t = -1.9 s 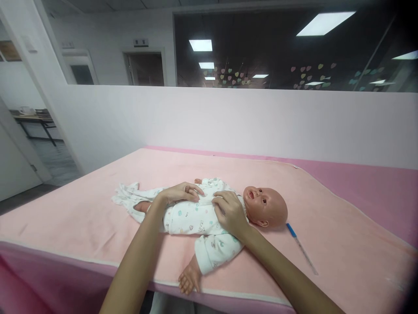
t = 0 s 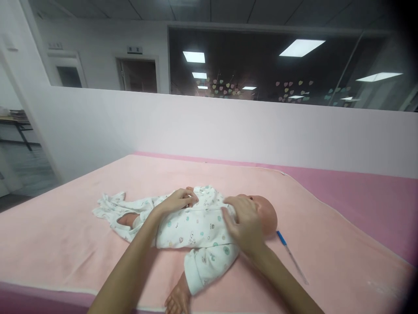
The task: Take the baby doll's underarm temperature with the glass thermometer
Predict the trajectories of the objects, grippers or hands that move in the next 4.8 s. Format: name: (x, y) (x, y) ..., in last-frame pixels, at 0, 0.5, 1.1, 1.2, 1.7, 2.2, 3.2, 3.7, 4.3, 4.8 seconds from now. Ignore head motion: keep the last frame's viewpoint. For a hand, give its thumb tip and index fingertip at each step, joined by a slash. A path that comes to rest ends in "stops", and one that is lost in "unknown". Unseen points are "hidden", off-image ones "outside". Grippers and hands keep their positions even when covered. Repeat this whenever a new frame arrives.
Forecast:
glass thermometer with blue tip: (292, 256) (292, 256) (272, 160) (255, 160) (232, 189) (230, 191) (226, 193) hidden hidden hidden
left hand: (197, 199)/(198, 204) (230, 196)/(229, 198) (219, 206)/(225, 203) (215, 199)/(221, 196) (224, 181)/(226, 184) (227, 184)/(227, 188) (225, 184)/(225, 187) (225, 186)/(222, 187) (223, 192)/(220, 189) (224, 192)/(223, 190)
right hand: (228, 210)/(224, 208) (297, 262)/(297, 273) (281, 161)/(277, 163) (265, 158)/(261, 160) (237, 188)/(239, 188) (234, 190)/(238, 189) (233, 197)/(233, 197) (220, 189)/(221, 186) (229, 199)/(227, 198) (227, 199)/(227, 198)

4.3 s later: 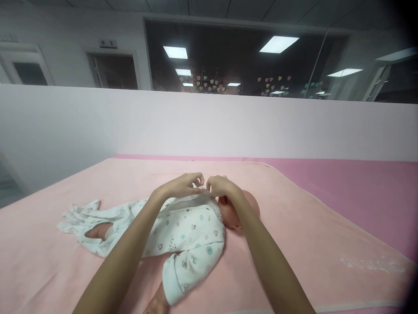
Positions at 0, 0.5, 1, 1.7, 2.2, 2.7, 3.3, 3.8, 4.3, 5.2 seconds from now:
left hand: (204, 191)/(201, 188) (205, 191)/(204, 189) (204, 189)/(203, 189) (204, 190)/(206, 190) (200, 188)/(203, 185) (203, 194)/(206, 201) (203, 197)/(204, 204) (189, 192)/(193, 184) (194, 192)/(190, 191) (198, 192)/(192, 192)

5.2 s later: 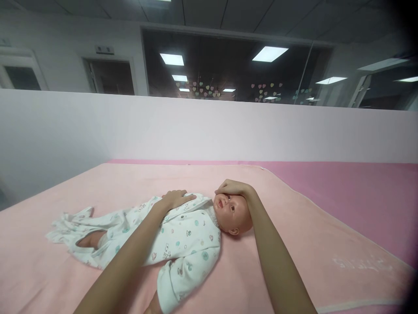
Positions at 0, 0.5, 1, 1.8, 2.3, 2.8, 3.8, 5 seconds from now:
right hand: (216, 194)/(227, 197) (216, 194)/(224, 198) (215, 194)/(222, 198) (216, 194)/(216, 196) (215, 193)/(213, 193) (214, 191)/(213, 193) (214, 191)/(211, 191) (189, 206)/(185, 207)

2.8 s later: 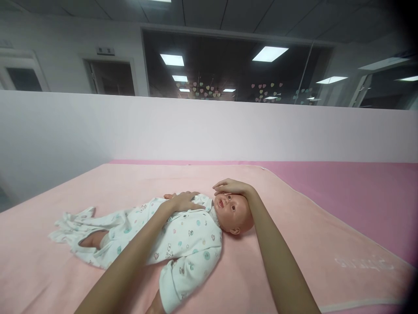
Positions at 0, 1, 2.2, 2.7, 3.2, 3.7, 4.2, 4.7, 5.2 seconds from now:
glass thermometer with blue tip: hidden hidden hidden (219, 178) (200, 159) (236, 185) (274, 243) (272, 252) (272, 252)
left hand: (203, 207)/(201, 194) (207, 207)/(212, 197) (191, 192)/(192, 196) (197, 197)/(201, 194) (182, 156)/(175, 174) (203, 189)/(202, 200) (208, 210)/(210, 214) (197, 202)/(201, 205) (196, 202)/(200, 205)
right hand: (215, 192)/(214, 193) (215, 192)/(212, 191) (190, 206)/(186, 207) (234, 170)/(231, 173) (229, 160)/(222, 156) (257, 190)/(252, 185) (286, 255)/(281, 254) (226, 219)/(224, 226) (199, 218)/(196, 222)

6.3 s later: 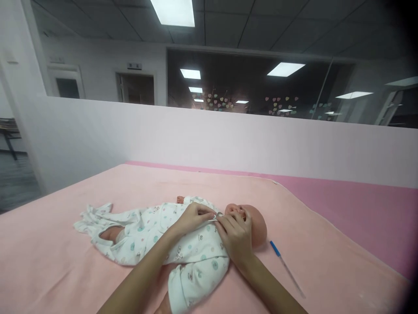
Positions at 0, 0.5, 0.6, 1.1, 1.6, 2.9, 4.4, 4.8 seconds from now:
left hand: (215, 215)/(219, 215) (215, 224)/(219, 216) (214, 223)/(220, 216) (214, 222)/(221, 217) (214, 221)/(221, 218) (211, 223)/(216, 225) (210, 221)/(213, 215) (201, 214)/(204, 214)
right hand: (219, 220)/(218, 223) (219, 220)/(217, 222) (219, 220)/(216, 221) (219, 221)/(214, 217) (219, 222)/(214, 218) (219, 224)/(214, 225) (218, 225)/(217, 225) (205, 225)/(203, 219)

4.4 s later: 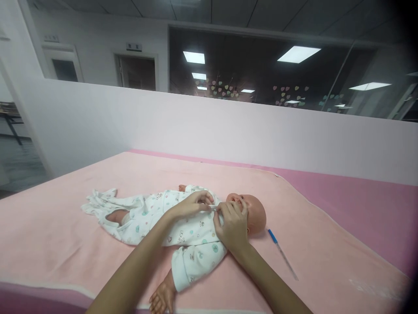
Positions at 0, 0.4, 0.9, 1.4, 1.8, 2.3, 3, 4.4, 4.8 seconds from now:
left hand: (211, 208)/(214, 203) (203, 201)/(205, 201) (202, 198)/(203, 194) (203, 202)/(204, 198) (204, 204)/(205, 200) (202, 204)/(207, 195) (199, 215)/(205, 193) (200, 213)/(205, 195) (200, 215)/(207, 198)
right hand: (219, 212)/(217, 212) (206, 211)/(204, 206) (200, 212)/(200, 212) (204, 211)/(202, 212) (202, 213)/(201, 215) (202, 212)/(200, 214) (204, 211)/(201, 213) stops

